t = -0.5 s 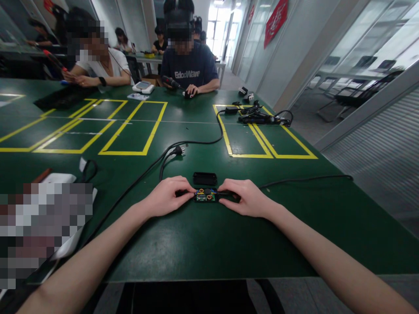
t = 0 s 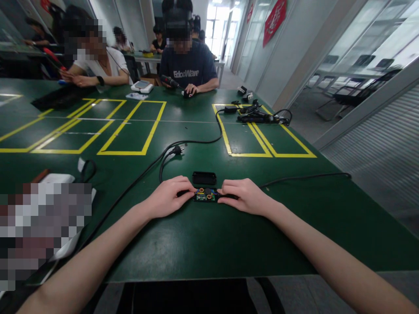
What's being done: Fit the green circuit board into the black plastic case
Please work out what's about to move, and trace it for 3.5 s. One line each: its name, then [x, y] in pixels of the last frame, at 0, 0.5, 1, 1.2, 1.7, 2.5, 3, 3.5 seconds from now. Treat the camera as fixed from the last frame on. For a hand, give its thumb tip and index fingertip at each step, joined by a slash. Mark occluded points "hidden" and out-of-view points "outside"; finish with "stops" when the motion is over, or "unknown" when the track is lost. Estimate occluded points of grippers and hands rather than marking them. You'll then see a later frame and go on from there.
black plastic case lid: [204, 178] [204, 178] [205, 179] [207, 182] [206, 182] [205, 192] [207, 193] [209, 198]
left hand: [193, 193]/[195, 198] [193, 189]/[194, 192] [194, 189]/[198, 185] [193, 189]/[197, 189] [193, 189]/[192, 187] [197, 204]/[201, 191] [199, 201]/[203, 191] [208, 207]/[204, 198]
right hand: [218, 200]/[221, 199] [218, 199]/[220, 198] [214, 183]/[212, 177] [215, 184]/[214, 179] [215, 186]/[214, 180] [215, 199]/[212, 193] [212, 203]/[206, 191] [210, 205]/[209, 198]

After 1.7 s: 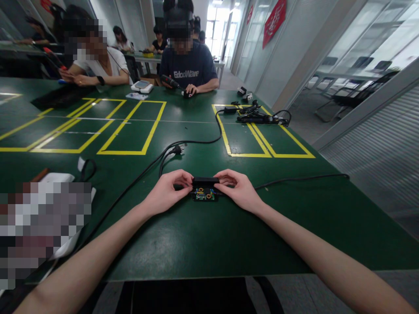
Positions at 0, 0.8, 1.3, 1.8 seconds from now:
black plastic case lid: [206, 181] [205, 192] [207, 193] [208, 197]
left hand: [193, 188]/[191, 187] [197, 204]/[200, 191] [199, 201]/[203, 191] [207, 206]/[204, 198]
right hand: [215, 186]/[213, 180] [214, 198]/[211, 193] [211, 202]/[206, 191] [209, 205]/[209, 198]

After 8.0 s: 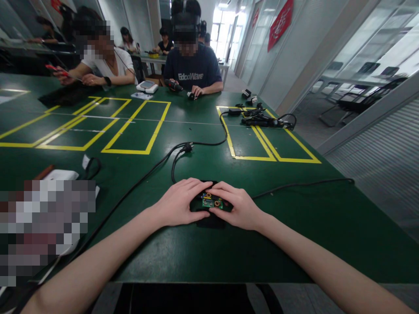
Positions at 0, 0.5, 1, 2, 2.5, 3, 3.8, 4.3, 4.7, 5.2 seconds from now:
green circuit board with power cord: [212, 201] [209, 202] [206, 195] [210, 200] [212, 209] [209, 206] [209, 201] [208, 196] stops
black plastic case base: [211, 221] [211, 214] [211, 214] [211, 214] [211, 214] [211, 214] [208, 205] [207, 201] stops
left hand: [207, 214]/[213, 186] [197, 199]/[200, 196] [197, 192]/[197, 194] [196, 199]/[197, 201] [196, 208]/[197, 210] [195, 208]/[198, 210] [195, 198]/[189, 205] [195, 193]/[189, 201] [196, 193]/[189, 199] [196, 192]/[189, 197]
right hand: [211, 208]/[205, 194] [212, 207]/[207, 190] [215, 197]/[213, 187] [222, 200]/[213, 197] [223, 206]/[215, 205] [221, 206]/[214, 203] [219, 209]/[222, 204] [218, 203]/[220, 201] [221, 189]/[218, 188] [217, 185]/[217, 180]

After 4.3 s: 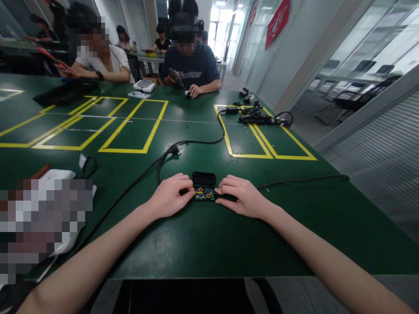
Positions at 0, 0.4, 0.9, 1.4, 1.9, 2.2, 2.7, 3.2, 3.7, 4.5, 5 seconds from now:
black plastic case lid: [204, 179] [204, 179] [204, 180] [206, 182] [206, 181] [206, 181] [206, 184] [205, 189] [206, 188] [207, 197] [208, 199]
left hand: [193, 191]/[187, 199] [194, 191]/[187, 197] [193, 191]/[187, 196] [194, 190]/[189, 195] [194, 190]/[188, 188] [194, 191]/[187, 186] [195, 192]/[188, 187] [195, 201]/[195, 186] [196, 198]/[194, 189] [202, 205]/[199, 202] [207, 207]/[199, 200]
right hand: [216, 200]/[218, 199] [218, 187]/[216, 186] [215, 183]/[214, 178] [216, 183]/[216, 177] [216, 185]/[215, 179] [215, 185]/[216, 180] [216, 188]/[215, 184] [217, 194]/[212, 189] [213, 200]/[203, 182] [209, 207]/[207, 197] [210, 207]/[208, 196]

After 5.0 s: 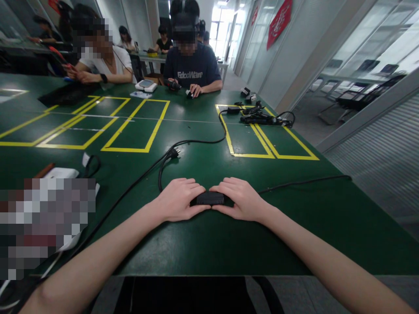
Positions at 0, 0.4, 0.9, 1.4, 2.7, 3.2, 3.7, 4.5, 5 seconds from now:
black plastic case base: [210, 202] [212, 201] [216, 204] [219, 201] [292, 157] [289, 155] [291, 159] stops
black plastic case lid: [210, 197] [212, 196] [216, 199] [218, 196] [292, 153] [290, 151] [293, 152] stops
left hand: [209, 206]/[201, 199] [212, 204]/[204, 197] [212, 206]/[210, 197] [217, 204]/[213, 191] [208, 206]/[213, 201] [209, 207]/[213, 204] stops
right hand: [211, 206]/[210, 195] [213, 204]/[211, 194] [215, 213]/[218, 201] [215, 205]/[222, 199] [288, 159]/[294, 156] [294, 156]/[293, 155] unknown

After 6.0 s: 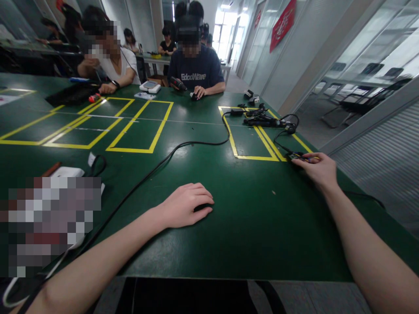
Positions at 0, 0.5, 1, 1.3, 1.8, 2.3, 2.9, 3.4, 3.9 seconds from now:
green circuit board with power cord: [300, 158] [297, 158] [294, 159] [275, 162] [213, 206] [211, 204] [212, 200] stops
black plastic case base: [295, 161] [295, 161] [290, 162] [270, 166] [212, 214] [214, 212] stops
black plastic case lid: [297, 154] [297, 154] [292, 155] [272, 157] [209, 191] stops
left hand: [212, 209]/[214, 208] [212, 209]/[214, 208] [212, 209]/[214, 208] [212, 208]/[214, 208] [214, 208]/[215, 201] [209, 207]/[210, 202] [208, 195]/[211, 195] [206, 192]/[209, 193] [205, 191]/[208, 194]

